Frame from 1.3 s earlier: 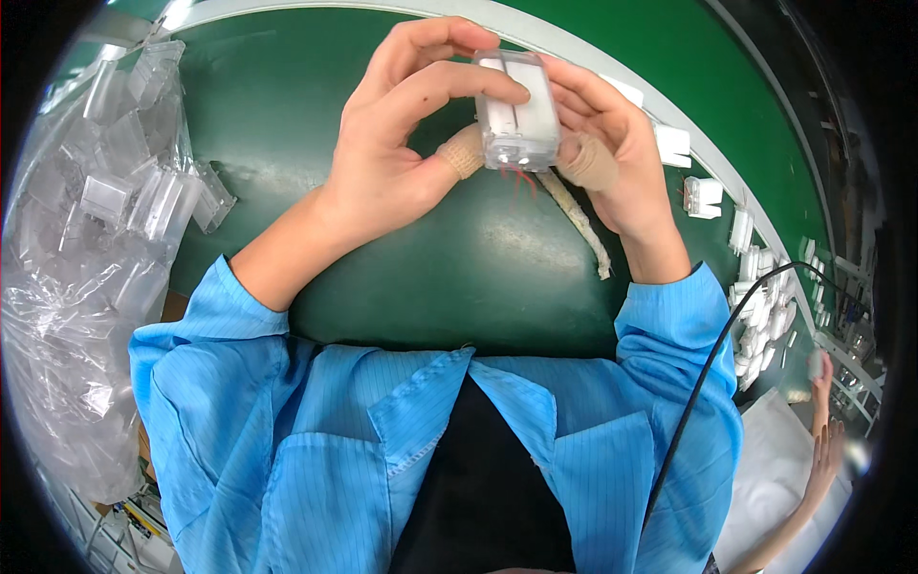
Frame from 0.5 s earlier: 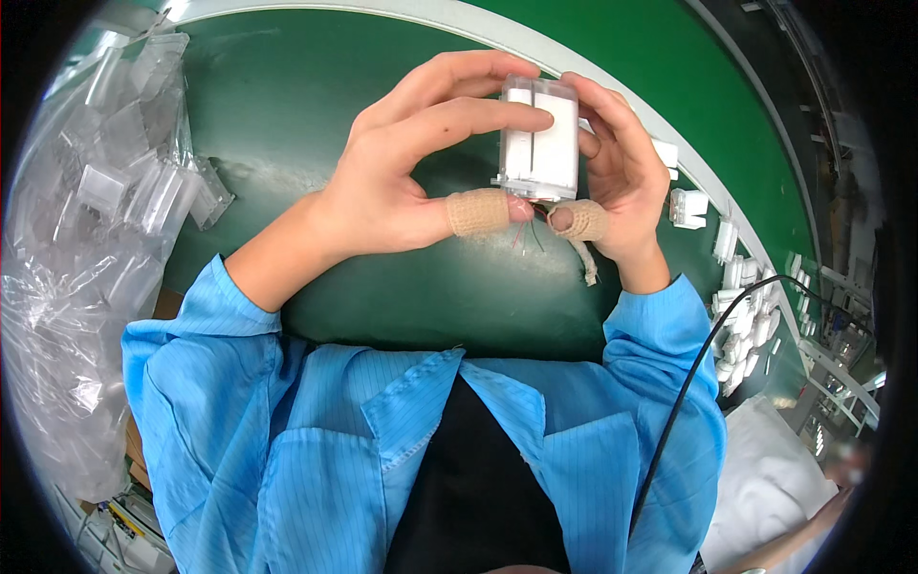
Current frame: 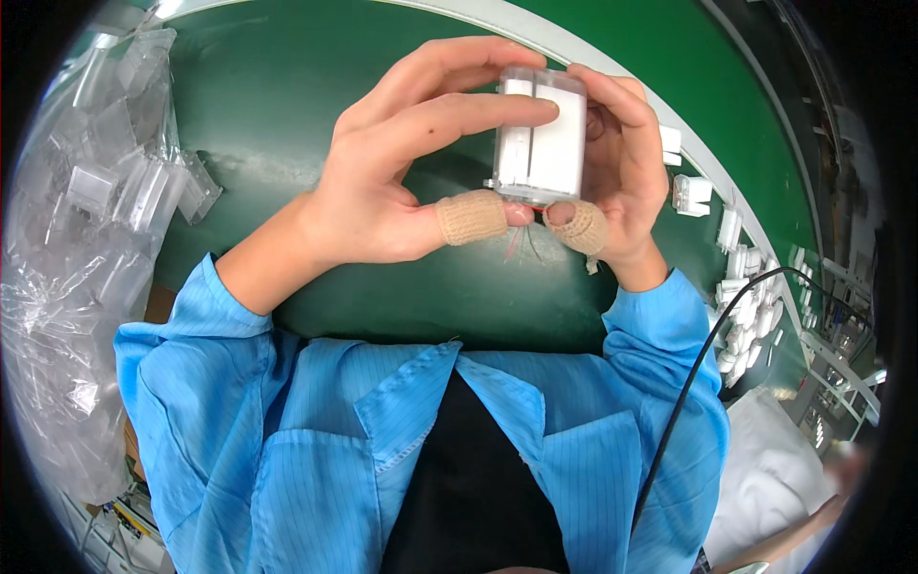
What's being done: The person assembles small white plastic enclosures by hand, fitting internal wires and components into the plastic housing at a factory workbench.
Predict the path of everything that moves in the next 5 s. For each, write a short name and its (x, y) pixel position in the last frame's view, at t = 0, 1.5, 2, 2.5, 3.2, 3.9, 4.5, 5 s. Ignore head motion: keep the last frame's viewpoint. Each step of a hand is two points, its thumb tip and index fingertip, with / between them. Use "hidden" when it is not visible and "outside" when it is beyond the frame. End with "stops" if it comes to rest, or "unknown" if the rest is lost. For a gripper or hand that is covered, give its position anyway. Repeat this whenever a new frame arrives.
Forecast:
assembled white module in clear case: (541, 136) (537, 130) (540, 139) (536, 108) (538, 116) (504, 122) (506, 129) (668, 38)
left hand: (511, 218)/(540, 110) (508, 200)/(549, 116) (524, 213)/(559, 131) (509, 161)/(541, 90) (508, 164)/(552, 101) (492, 76)/(507, 88) (494, 95)/(504, 54) (480, 181)/(516, 123)
right hand: (515, 225)/(575, 64) (532, 214)/(578, 57) (504, 218)/(567, 75) (521, 183)/(557, 51) (519, 180)/(558, 53) (512, 159)/(536, 56) (517, 146)/(541, 66) (678, 35)/(694, 24)

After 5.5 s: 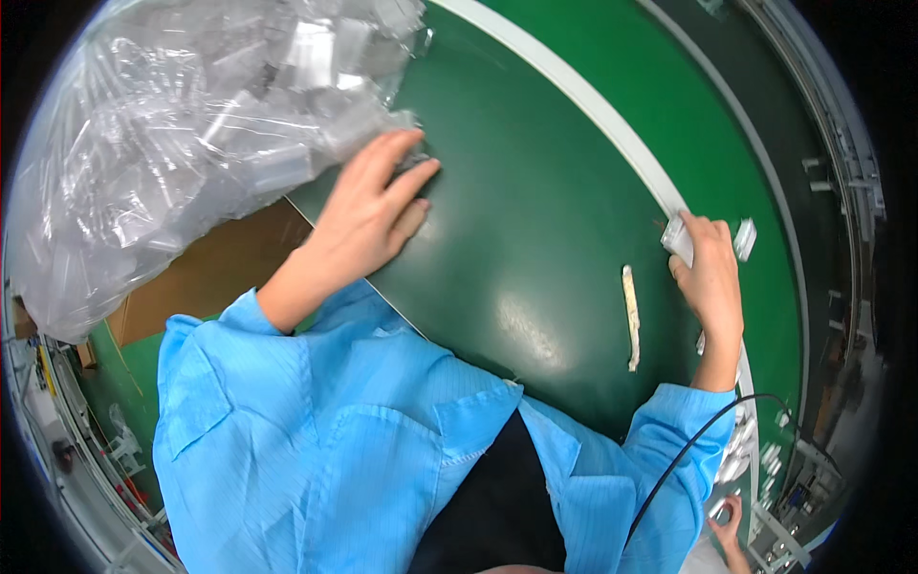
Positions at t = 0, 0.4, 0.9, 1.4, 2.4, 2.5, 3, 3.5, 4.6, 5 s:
white plastic insert with wires: (677, 238) (678, 219) (665, 232) (664, 214) (691, 226) (690, 228) (700, 228) (694, 225) (679, 217) (676, 226)
clear plastic housing: (409, 146) (505, 145) (496, 140) (503, 146) (603, 214) (605, 220) (609, 197) (611, 201) (619, 202) (623, 235)
left hand: (417, 204)/(432, 163) (502, 186)/(532, 153) (471, 70)/(467, 30) (531, 164)/(547, 134) (629, 219)/(638, 196) (633, 224)/(635, 202) (620, 225)/(636, 201) (625, 226)/(640, 199) (629, 229)/(634, 198) (637, 256)/(671, 188)
right hand: (685, 259)/(688, 207) (686, 229)/(678, 184) (676, 221)/(670, 193) (657, 223)/(664, 191) (672, 224)/(673, 198) (671, 228)/(671, 201) (689, 225)/(686, 199) (677, 224)/(677, 195) (673, 206)/(672, 194) (696, 216)/(633, 186)

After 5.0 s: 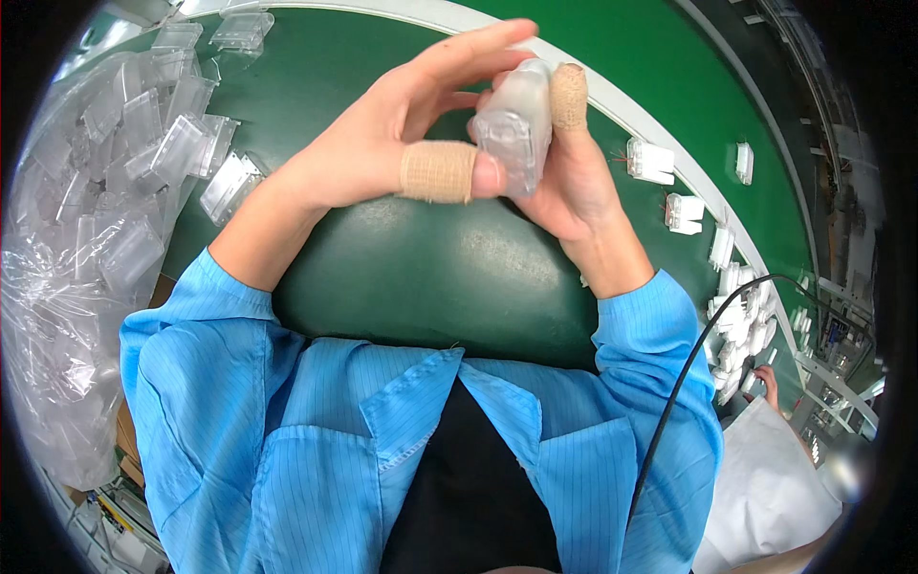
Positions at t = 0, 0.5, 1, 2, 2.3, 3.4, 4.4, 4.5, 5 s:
white plastic insert with wires: (522, 103) (507, 112) (503, 114) (510, 112) (508, 111) (502, 105) (502, 109) (501, 105) (504, 89)
clear plastic housing: (512, 132) (508, 117) (508, 119) (513, 116) (512, 114) (505, 110) (506, 112) (505, 108) (507, 95)
tape-wrapped pick tool: (584, 278) (584, 278) (584, 278) (584, 278) (584, 278) (696, 173) (626, 169) (625, 190) (569, 249)
left hand: (501, 168)/(531, 48) (498, 150)/(516, 66) (506, 171)/(525, 78) (512, 167)/(524, 45) (513, 180)/(522, 43) (506, 172)/(518, 53) (507, 169)/(521, 74) (508, 169)/(523, 73) (500, 165)/(529, 45)
right hand: (592, 71)/(488, 69) (494, 160)/(499, 68) (494, 155)/(502, 74) (508, 136)/(505, 68) (508, 134)/(506, 68) (713, 176)/(694, 140) (656, 189)/(643, 148) (610, 220)/(632, 177) (560, 262)/(564, 256)

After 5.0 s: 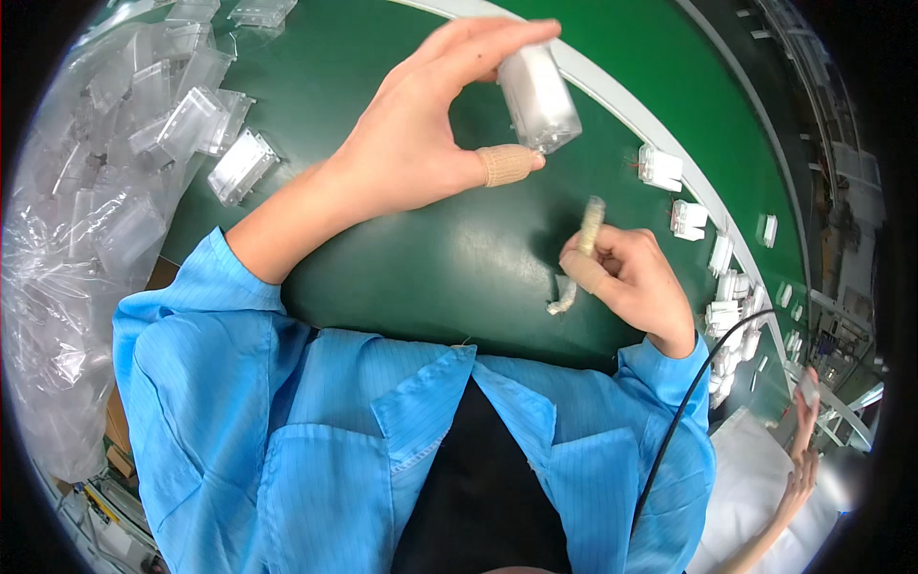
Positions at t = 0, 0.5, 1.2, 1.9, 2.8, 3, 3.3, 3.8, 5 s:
white plastic insert with wires: (536, 92) (551, 127) (535, 117) (534, 134) (528, 126) (538, 119) (530, 120) (537, 113) (558, 141)
clear plastic housing: (539, 98) (548, 141) (530, 119) (528, 136) (524, 127) (536, 121) (528, 122) (533, 112) (558, 141)
tape-wrapped pick tool: (582, 251) (560, 253) stops
left hand: (525, 165)/(565, 52) (510, 167)/(579, 79) (530, 148)/(528, 108) (524, 162)/(526, 115) (525, 158)/(531, 113) (533, 139)/(539, 111) (532, 136)/(533, 113) (513, 142)/(536, 86) (530, 210)/(568, 107)
right hand: (572, 264)/(575, 258) (549, 147)/(583, 62) (585, 120)/(574, 92) (576, 158)/(571, 110) (568, 130)/(568, 89) (621, 116)/(584, 101) (590, 116)/(559, 102) (603, 96)/(530, 85) (525, 223)/(589, 84)

